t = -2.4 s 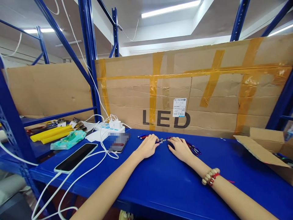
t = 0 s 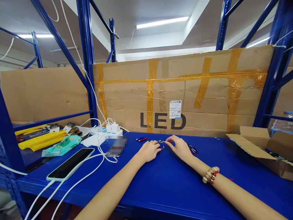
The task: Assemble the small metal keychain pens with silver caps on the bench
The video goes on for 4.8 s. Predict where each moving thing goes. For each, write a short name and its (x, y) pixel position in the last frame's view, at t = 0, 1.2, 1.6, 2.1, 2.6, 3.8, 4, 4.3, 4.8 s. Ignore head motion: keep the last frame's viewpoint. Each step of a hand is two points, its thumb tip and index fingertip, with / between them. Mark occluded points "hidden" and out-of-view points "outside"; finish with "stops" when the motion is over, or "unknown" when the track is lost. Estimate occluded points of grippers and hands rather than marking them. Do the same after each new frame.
blue metal keychain pen: (161, 147) (159, 145) (159, 146) (157, 146) (151, 145) (152, 146) stops
left hand: (161, 148)/(159, 149) (160, 146)/(160, 144) (160, 149)/(159, 148) (158, 147)/(157, 146) (152, 144)/(150, 145) (154, 145)/(152, 147) stops
right hand: (166, 142)/(166, 143) (161, 143)/(161, 145) (160, 146)/(162, 147) (161, 145)/(160, 145) (162, 151)/(162, 143) (168, 146)/(165, 144) (168, 146)/(169, 143) (171, 146)/(174, 148) (172, 147)/(170, 148)

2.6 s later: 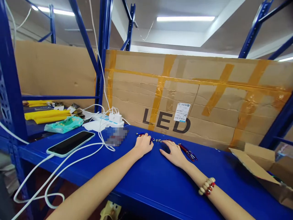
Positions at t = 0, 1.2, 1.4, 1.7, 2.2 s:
right hand: (161, 149)/(162, 142) (168, 146)/(165, 143) (168, 146)/(169, 143) (171, 147)/(173, 149) (171, 147)/(169, 148)

